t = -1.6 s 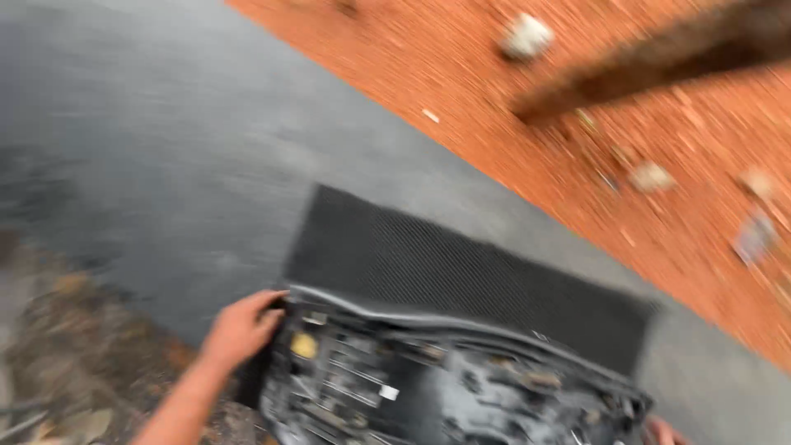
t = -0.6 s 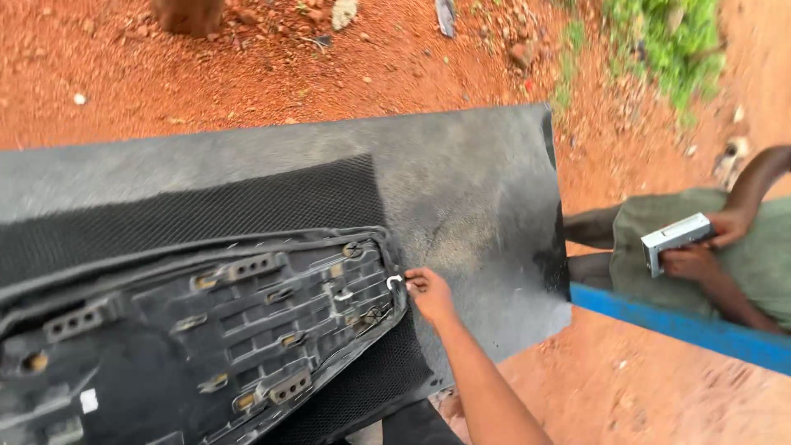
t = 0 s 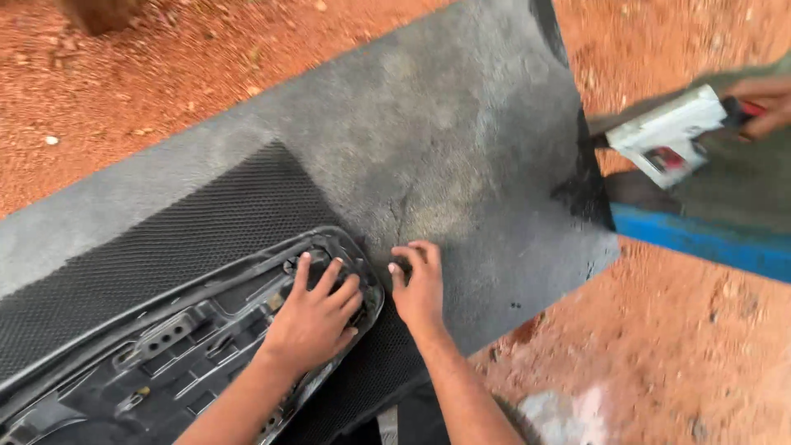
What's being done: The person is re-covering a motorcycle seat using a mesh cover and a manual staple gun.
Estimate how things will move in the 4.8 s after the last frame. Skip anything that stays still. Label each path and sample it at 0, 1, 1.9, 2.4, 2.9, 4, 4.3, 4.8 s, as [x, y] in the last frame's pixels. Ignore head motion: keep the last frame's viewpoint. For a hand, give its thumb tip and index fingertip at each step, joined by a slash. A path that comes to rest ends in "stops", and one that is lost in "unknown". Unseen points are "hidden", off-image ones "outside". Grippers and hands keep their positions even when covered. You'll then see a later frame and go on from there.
black motorcycle seat: [117, 396] [108, 402] [119, 426] [119, 409] [108, 410] outside stops
black mesh cover: [136, 266] [136, 266] [147, 260] [155, 239] [152, 244] [102, 384] [5, 374] outside
left hand: [351, 339]/[355, 292] [360, 331]/[364, 290] [370, 301]/[355, 258] [357, 321]/[364, 278] [353, 330]/[363, 289] outside outside outside
right hand: [390, 271]/[394, 255] [446, 243]/[441, 228] [330, 204]/[334, 198] [367, 246]/[369, 233] [371, 245]/[377, 243] [45, 436]/[7, 406] outside outside

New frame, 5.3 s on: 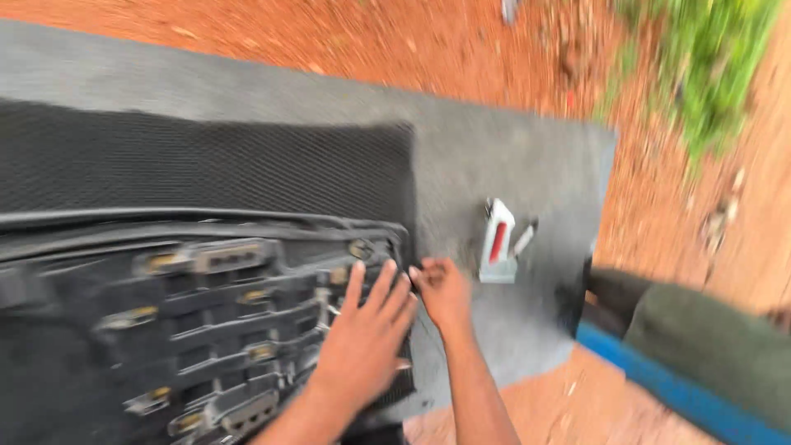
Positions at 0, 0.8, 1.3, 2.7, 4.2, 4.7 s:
black mesh cover: [124, 167] [224, 152] [235, 176] [261, 188] [210, 191] [233, 182]
silver staple gun with red grip: [499, 244] [499, 244] [499, 244] [497, 256] [434, 296] [430, 297]
left hand: [404, 365]/[409, 297] [422, 344]/[433, 301] [422, 327]/[439, 293] [423, 317]/[421, 295] [414, 321]/[405, 311] [416, 321]/[408, 309]
right hand: [412, 275]/[424, 271] [431, 274]/[437, 268] [438, 285]/[442, 285] [534, 263]/[514, 250] [463, 308]/[455, 287] [453, 306]/[453, 288]

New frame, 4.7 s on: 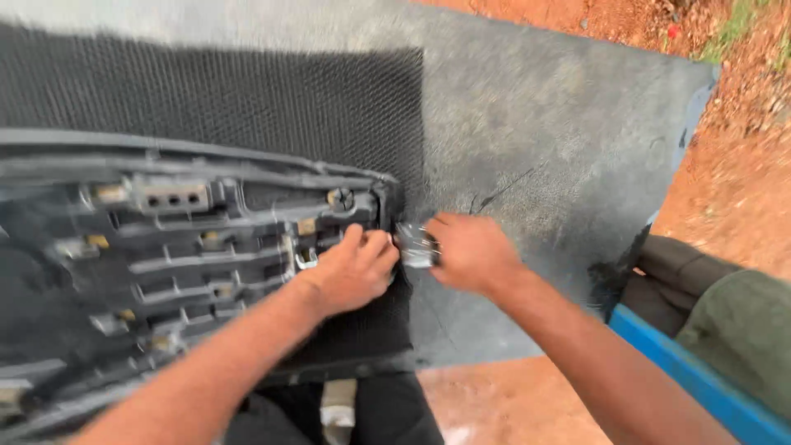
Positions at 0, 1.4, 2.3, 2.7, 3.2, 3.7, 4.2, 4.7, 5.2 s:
black mesh cover: [124, 93] [140, 74] [140, 88] [138, 79] [188, 71] [329, 93] [331, 93] [337, 91] [321, 72]
silver staple gun with red grip: [418, 245] [495, 244] [413, 262] [457, 274] [520, 241] [520, 241] [506, 227] [435, 182] [444, 182]
left hand: [380, 275]/[374, 260] [380, 284]/[381, 261] [390, 292]/[378, 279] [436, 219]/[410, 191] [438, 185]/[426, 183] [423, 158]/[407, 145] [408, 155]/[394, 152] [405, 149]/[403, 144] [402, 140]/[405, 133]
right hand: [433, 261]/[435, 240] [466, 283]/[500, 238] [428, 279]/[437, 260] [466, 308]/[466, 277] [421, 212]/[433, 185] [410, 183]/[419, 190] [498, 264]/[510, 218] [462, 198]/[459, 168] [467, 206]/[454, 169]

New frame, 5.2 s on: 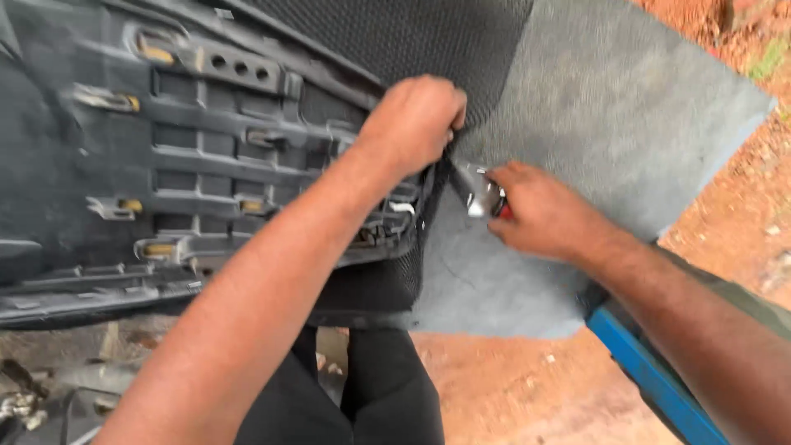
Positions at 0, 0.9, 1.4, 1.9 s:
black mesh cover: [395, 35] [387, 31] [403, 27] [443, 58]
silver staple gun with red grip: [480, 192] [454, 192] [474, 203] [456, 211]
left hand: [444, 135]/[451, 129] [436, 121]/[447, 116] [441, 122]/[450, 112] [436, 119]/[448, 112]
right hand: [494, 222]/[490, 181] [473, 220]/[480, 197] [485, 238]/[478, 202] [464, 235]/[468, 216]

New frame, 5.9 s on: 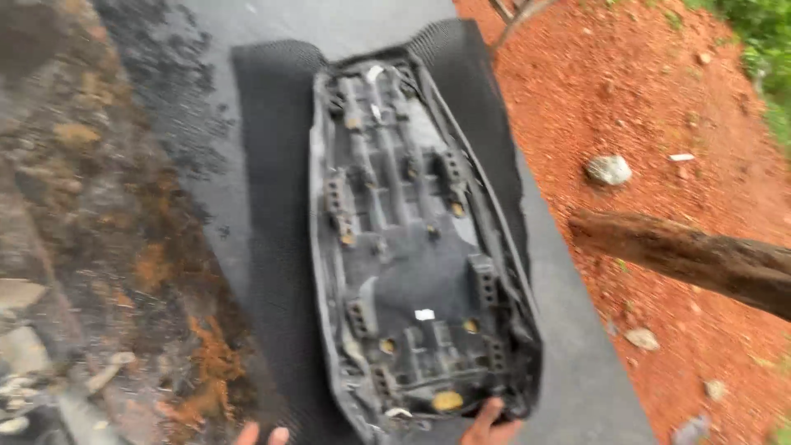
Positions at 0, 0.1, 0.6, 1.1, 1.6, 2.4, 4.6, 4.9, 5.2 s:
black motorcycle seat: [414, 247] [397, 243] [329, 203] [306, 217] [335, 218] [327, 187] [331, 196] [328, 176] [332, 175]
black mesh cover: [282, 241] [282, 241] [494, 189] [473, 201] [487, 205] [469, 254] hidden [484, 361] [484, 326]
right hand: [495, 395]/[514, 389] [481, 396]/[491, 388] [448, 403]/[466, 384] [469, 383]/[463, 377] [445, 375]/[445, 366] [431, 375]/[422, 365] unknown

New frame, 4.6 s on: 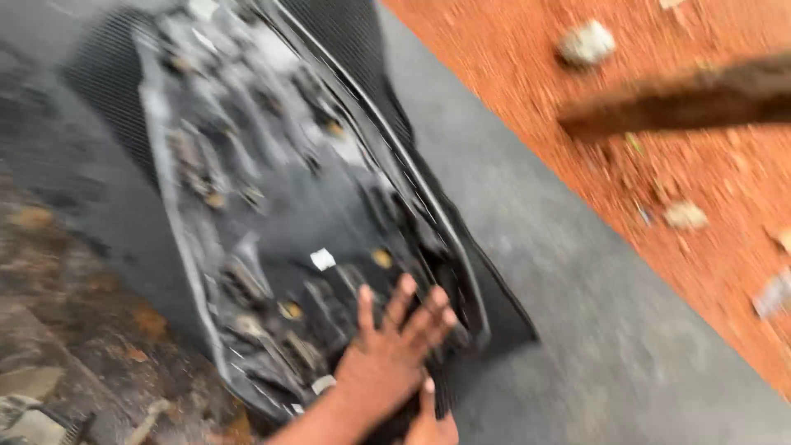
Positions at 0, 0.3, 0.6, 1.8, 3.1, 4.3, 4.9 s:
black motorcycle seat: [290, 204] [293, 195] [303, 201] [318, 205] [298, 190] [310, 207] [314, 195]
black mesh cover: hidden [477, 330] [480, 297] [490, 321] [467, 305] [463, 319] [465, 325]
silver staple gun with red grip: outside outside outside outside [440, 418] [389, 433] [433, 418]
left hand: [423, 370]/[449, 311] [427, 369]/[446, 304] [425, 390]/[411, 372] [415, 380]/[399, 369] [391, 352]/[381, 340] [384, 335]/[383, 326] [367, 320]/[418, 305]

